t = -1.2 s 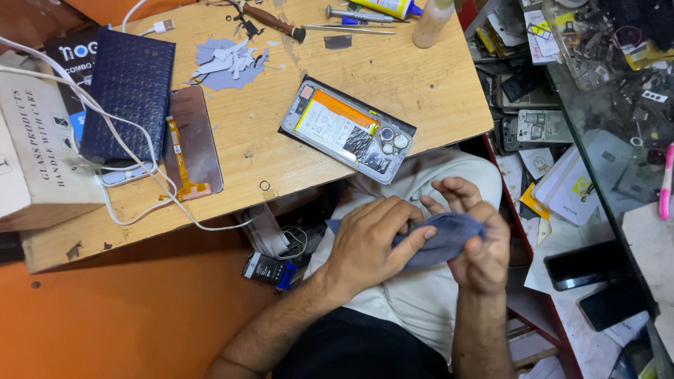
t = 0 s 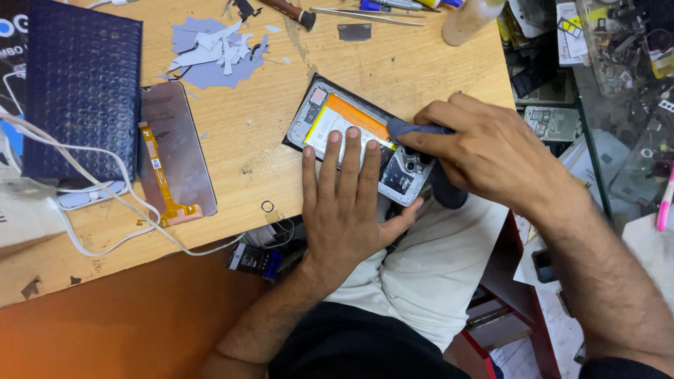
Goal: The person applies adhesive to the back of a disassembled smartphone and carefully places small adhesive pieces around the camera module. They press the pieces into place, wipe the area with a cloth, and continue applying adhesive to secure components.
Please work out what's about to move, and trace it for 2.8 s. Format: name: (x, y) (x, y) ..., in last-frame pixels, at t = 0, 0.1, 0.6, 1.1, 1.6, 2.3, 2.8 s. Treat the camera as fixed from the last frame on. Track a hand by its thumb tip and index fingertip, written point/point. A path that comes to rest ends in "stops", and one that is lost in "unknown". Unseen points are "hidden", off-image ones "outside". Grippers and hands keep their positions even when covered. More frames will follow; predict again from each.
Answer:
blue-grey cleaning cloth: (434, 153) (432, 157) (436, 157) (441, 163) (444, 170) (429, 165) (423, 168)
right hand: (441, 154)/(407, 136) (445, 160)/(412, 139) (453, 162)/(414, 139) (460, 166)/(420, 144) (465, 173)/(423, 149) (428, 145)/(388, 129) (419, 142)/(380, 128)

